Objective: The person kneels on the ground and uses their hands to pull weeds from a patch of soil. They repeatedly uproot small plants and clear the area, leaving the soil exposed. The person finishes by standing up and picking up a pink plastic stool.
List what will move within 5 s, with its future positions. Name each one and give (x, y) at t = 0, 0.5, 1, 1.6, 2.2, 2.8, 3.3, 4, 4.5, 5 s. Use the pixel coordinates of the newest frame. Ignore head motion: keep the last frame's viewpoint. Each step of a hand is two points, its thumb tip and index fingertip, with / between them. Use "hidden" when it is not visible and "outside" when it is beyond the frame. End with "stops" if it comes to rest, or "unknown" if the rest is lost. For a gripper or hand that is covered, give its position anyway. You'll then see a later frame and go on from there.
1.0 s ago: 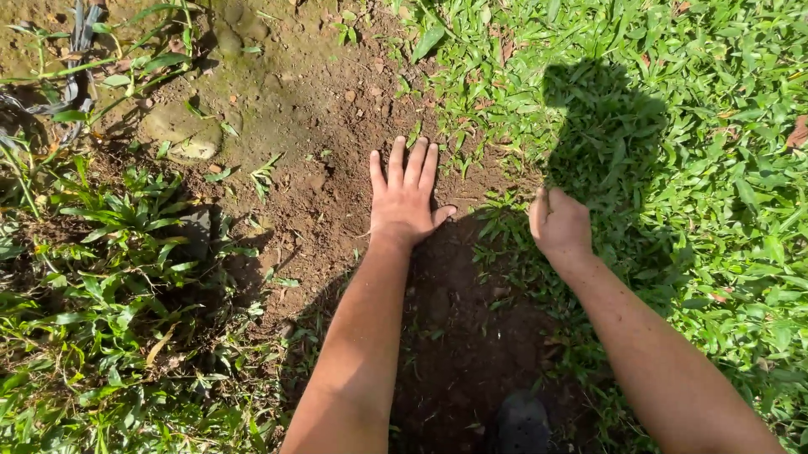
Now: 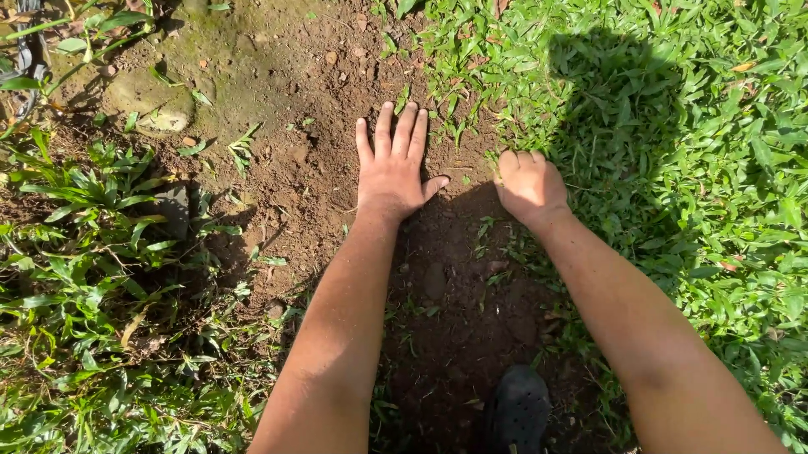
clump of green weeds: (520, 156) (585, 164) (596, 135) (174, 217) hidden hidden hidden hidden hidden hidden
left hand: (449, 176)/(423, 113) (447, 177)/(424, 114) (429, 185)/(410, 128) (371, 156)/(373, 160) (278, 183)/(276, 157) (147, 392)/(77, 292) unknown
right hand: (495, 176)/(511, 178) (574, 162)/(578, 175) (581, 142)/(586, 138) (11, 230)/(158, 115) (341, 187)/(333, 144) (384, 206)/(385, 150) unknown

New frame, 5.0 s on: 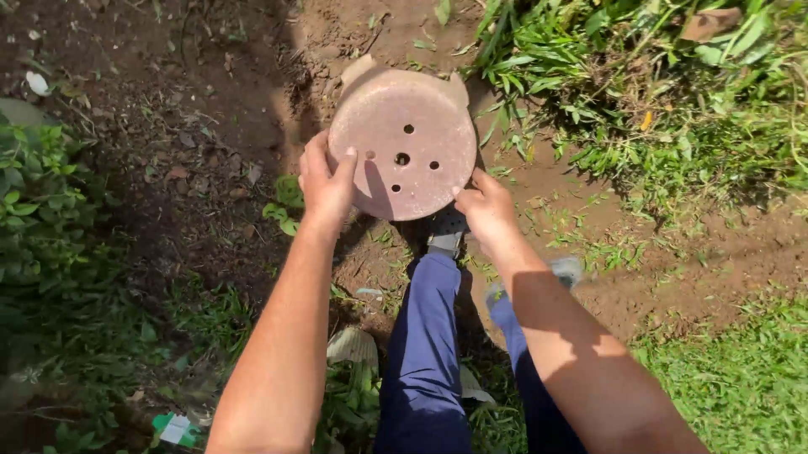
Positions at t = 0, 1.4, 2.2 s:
pink plastic stool: (403, 146) (726, 398) (627, 350)
left hand: (356, 150)/(331, 135) (758, 367)/(741, 328) (662, 327)/(653, 303)
right hand: (456, 187)/(478, 172) (643, 405)/(622, 401) (557, 353)/(550, 347)

